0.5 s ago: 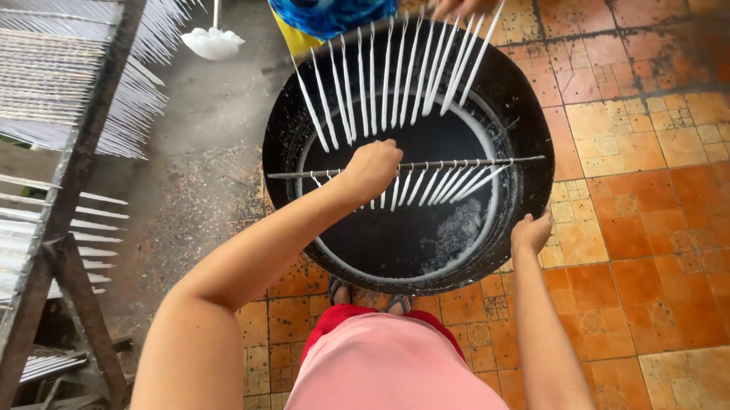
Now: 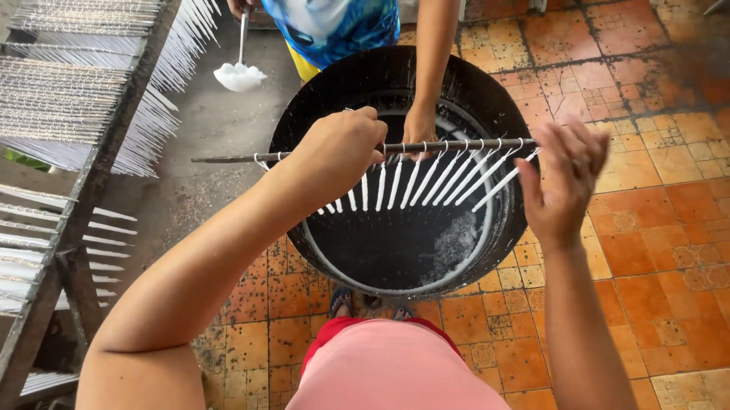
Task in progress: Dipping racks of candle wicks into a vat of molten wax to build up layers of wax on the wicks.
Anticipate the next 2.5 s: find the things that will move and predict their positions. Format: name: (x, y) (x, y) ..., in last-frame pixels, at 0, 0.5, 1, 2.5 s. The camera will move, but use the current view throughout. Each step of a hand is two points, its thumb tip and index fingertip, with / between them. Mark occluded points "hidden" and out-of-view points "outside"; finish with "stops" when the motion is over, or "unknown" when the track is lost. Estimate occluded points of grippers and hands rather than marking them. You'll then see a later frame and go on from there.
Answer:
rod with hanging white candle wicks: (371, 151) (376, 139) (375, 134) (392, 194)
left hand: (381, 160)/(365, 158) (365, 153)/(345, 151) (365, 148)/(347, 146) (385, 199)/(381, 191)
right hand: (537, 157)/(563, 134) (497, 133)/(496, 114) (522, 125)/(519, 113) (523, 214)/(548, 203)

